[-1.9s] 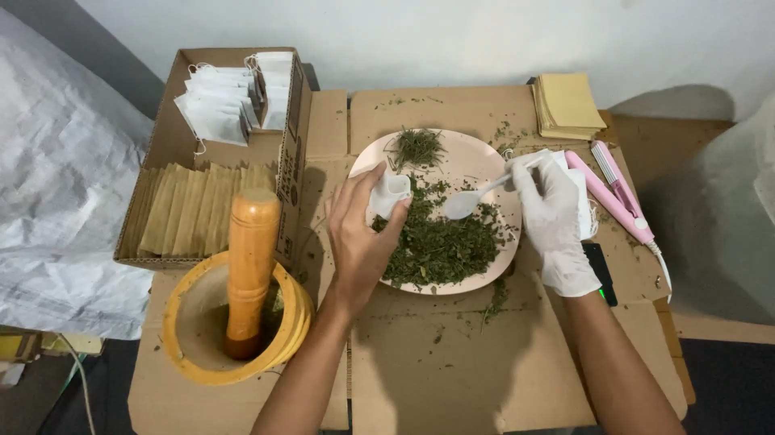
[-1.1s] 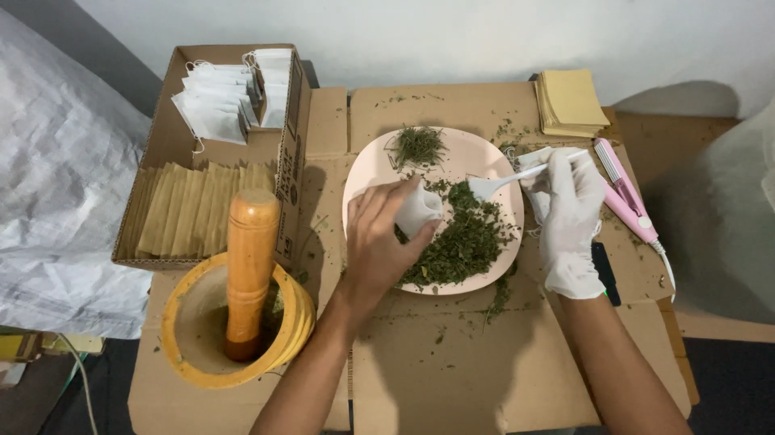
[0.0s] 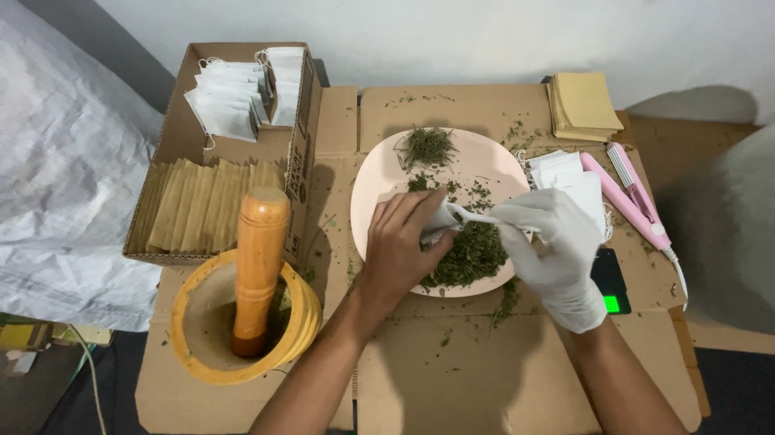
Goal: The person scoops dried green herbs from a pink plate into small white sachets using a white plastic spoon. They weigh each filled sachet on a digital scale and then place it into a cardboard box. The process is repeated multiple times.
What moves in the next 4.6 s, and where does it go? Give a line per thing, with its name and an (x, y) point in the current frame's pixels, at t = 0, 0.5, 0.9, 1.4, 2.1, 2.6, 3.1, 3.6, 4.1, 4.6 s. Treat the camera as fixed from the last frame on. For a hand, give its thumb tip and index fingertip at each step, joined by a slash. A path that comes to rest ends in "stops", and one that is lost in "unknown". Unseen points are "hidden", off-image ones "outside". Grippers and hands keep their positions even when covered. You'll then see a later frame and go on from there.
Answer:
white plastic spoon: (482, 219) (464, 210) (466, 201) (502, 189) (455, 218) (494, 191) (482, 202) (444, 221) (434, 239) (474, 206)
white drawstring sachet: (441, 220) (399, 194) (393, 191) (391, 190) (394, 192) (407, 202) (432, 217) (387, 189) stops
left hand: (451, 228)/(446, 189) (416, 200)/(394, 162) (412, 200)/(386, 158) (409, 199)/(384, 158) (413, 199)/(386, 159) (429, 208)/(408, 166) (453, 227)/(436, 184) (403, 197)/(375, 159) (409, 197)/(378, 158) (410, 199)/(380, 159)
right hand: (497, 217)/(499, 210) (499, 187)/(493, 191) (505, 175)/(499, 186) (543, 165)/(533, 174) (478, 197)/(478, 210) (539, 160)/(527, 171) (523, 192)/(513, 193) (479, 196)/(473, 202) (457, 216)/(453, 220) (499, 183)/(491, 191)

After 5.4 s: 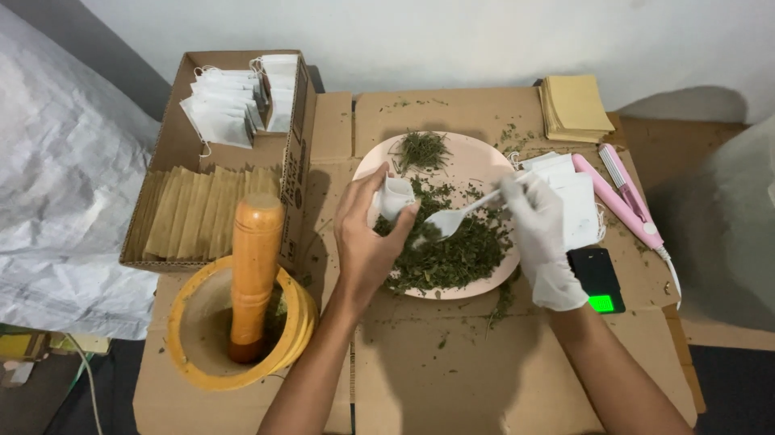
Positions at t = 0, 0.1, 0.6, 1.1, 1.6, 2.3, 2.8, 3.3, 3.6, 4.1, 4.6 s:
white plastic spoon: (466, 210) (483, 200) (487, 200) (500, 185) (456, 218) (443, 229) stops
white drawstring sachet: (395, 198) (401, 203) (433, 221) (419, 218) (404, 212) (432, 203) (441, 219) (445, 226) (449, 220) (452, 220) (457, 218)
left hand: (416, 203)/(390, 165) (424, 207)/(399, 169) (451, 234)/(436, 189) (438, 217)/(434, 202) (401, 193)/(385, 201) (451, 226)/(449, 209) (456, 233)/(453, 219) (451, 225)/(458, 219) (450, 239)/(452, 216) (455, 238)/(456, 213) (435, 209)/(435, 252)
right hand: (508, 176)/(497, 189) (520, 170)/(516, 179) (535, 182)/(521, 191) (550, 175)/(543, 174) (470, 198)/(494, 178) (452, 222)/(460, 212) (459, 218)/(459, 214) (465, 213)/(462, 214) (465, 215)/(467, 211) (465, 214)/(470, 208) (473, 208)/(475, 205)

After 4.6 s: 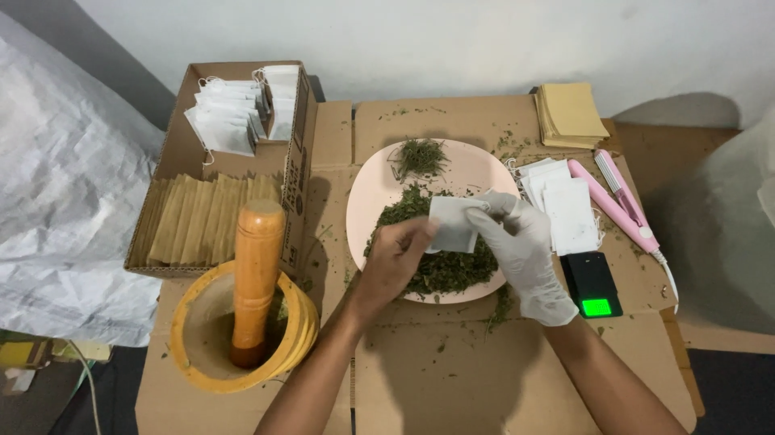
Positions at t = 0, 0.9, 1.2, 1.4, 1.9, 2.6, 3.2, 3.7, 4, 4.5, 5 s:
white drawstring sachet: (454, 224) (462, 215) (459, 214) (471, 217) (592, 263) (636, 272) (636, 272) (636, 272) (636, 272) (636, 272) (626, 277)
left hand: (433, 215)/(433, 257) (447, 236)/(449, 217) (435, 226)/(442, 227) (445, 230)/(446, 226) (567, 260)/(556, 265) (609, 250)/(609, 244) (609, 246)/(608, 238) (608, 247)/(608, 238) (607, 246)/(608, 237) (609, 248)/(608, 237) (614, 252)/(614, 243)
right hand: (470, 213)/(472, 211) (485, 203)/(488, 201) (481, 207)/(483, 200) (491, 208)/(500, 187) (628, 265)/(638, 258) (705, 282)/(707, 275) (705, 279)/(698, 278) (701, 279)/(693, 280) (701, 279)/(693, 281) (702, 280)/(689, 285) (648, 278)/(659, 286)

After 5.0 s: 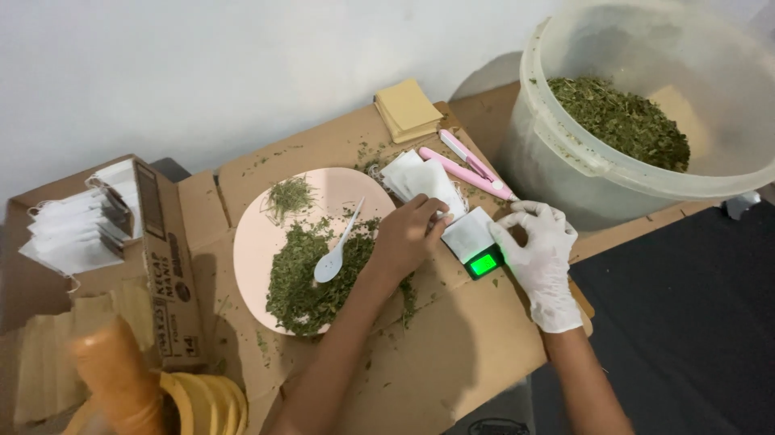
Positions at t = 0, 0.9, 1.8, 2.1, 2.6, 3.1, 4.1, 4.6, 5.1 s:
white drawstring sachet: (470, 234) (334, 161) (38, 243) outside (30, 238) (29, 232) (48, 230) (53, 242) (59, 253)
left hand: (446, 219)/(445, 212) (321, 163)/(322, 155) outside outside outside outside outside (43, 191)/(53, 194) (339, 407)/(342, 373)
right hand: (487, 228)/(499, 230) (343, 192)/(330, 176) (65, 245)/(67, 230) (31, 265)/(30, 256) (48, 238)/(57, 237) (33, 239)/(41, 227) (41, 251)/(46, 224) (74, 222)/(86, 206) (353, 260)/(354, 247)

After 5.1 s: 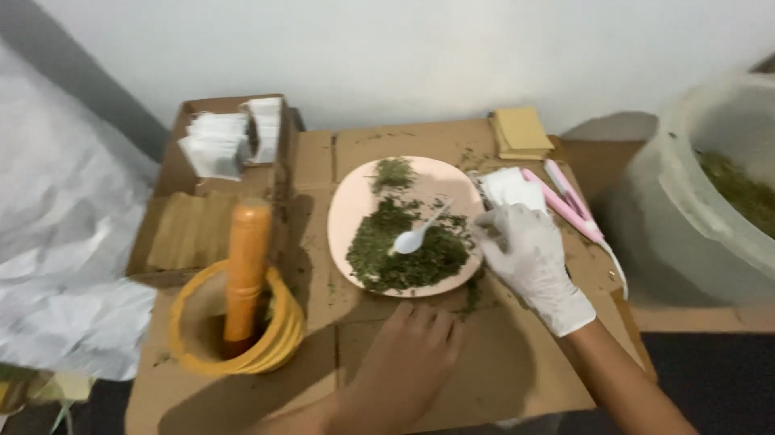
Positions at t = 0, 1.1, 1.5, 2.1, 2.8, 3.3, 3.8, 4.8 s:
white drawstring sachet: (524, 196) (556, 208) (562, 204) (525, 187) (402, 218) (402, 219) (403, 224) (390, 208)
left hand: (431, 358)/(443, 329) (512, 220)/(534, 183) (562, 197)/(547, 188) (509, 182)/(505, 194) (397, 209)/(396, 208) (408, 216)/(406, 214) (410, 217)/(411, 218) (400, 212)/(393, 191)
right hand: (479, 235)/(484, 224) (552, 209)/(563, 213) (559, 208)/(566, 213) (550, 201)/(555, 194) (421, 212)/(430, 188) (410, 228)/(413, 219) (404, 242)/(403, 224) (427, 206)/(420, 189)

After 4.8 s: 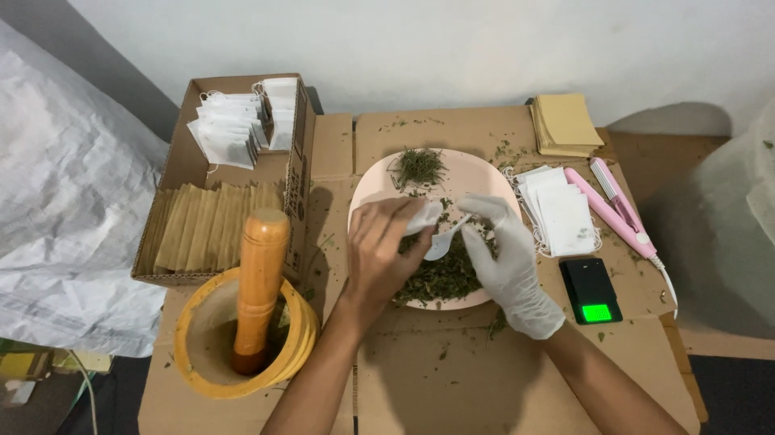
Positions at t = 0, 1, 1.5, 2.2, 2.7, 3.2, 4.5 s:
white plastic spoon: (449, 234) (469, 213) (471, 197) (462, 207) (461, 217) (454, 219) (489, 187)
white drawstring sachet: (419, 216) (376, 200) (373, 199) (371, 199) (377, 200) (383, 202) (421, 221)
left hand: (431, 223)/(425, 200) (396, 204)/(374, 181) (392, 199)/(368, 178) (391, 196)/(368, 177) (401, 199)/(376, 177) (405, 206)/(383, 178) (443, 230)/(425, 195)
right hand: (465, 223)/(457, 202) (489, 214)/(497, 201) (488, 194)/(497, 182) (492, 199)/(482, 204) (477, 204)/(474, 202) (469, 200)/(464, 205) (523, 170)/(504, 174)

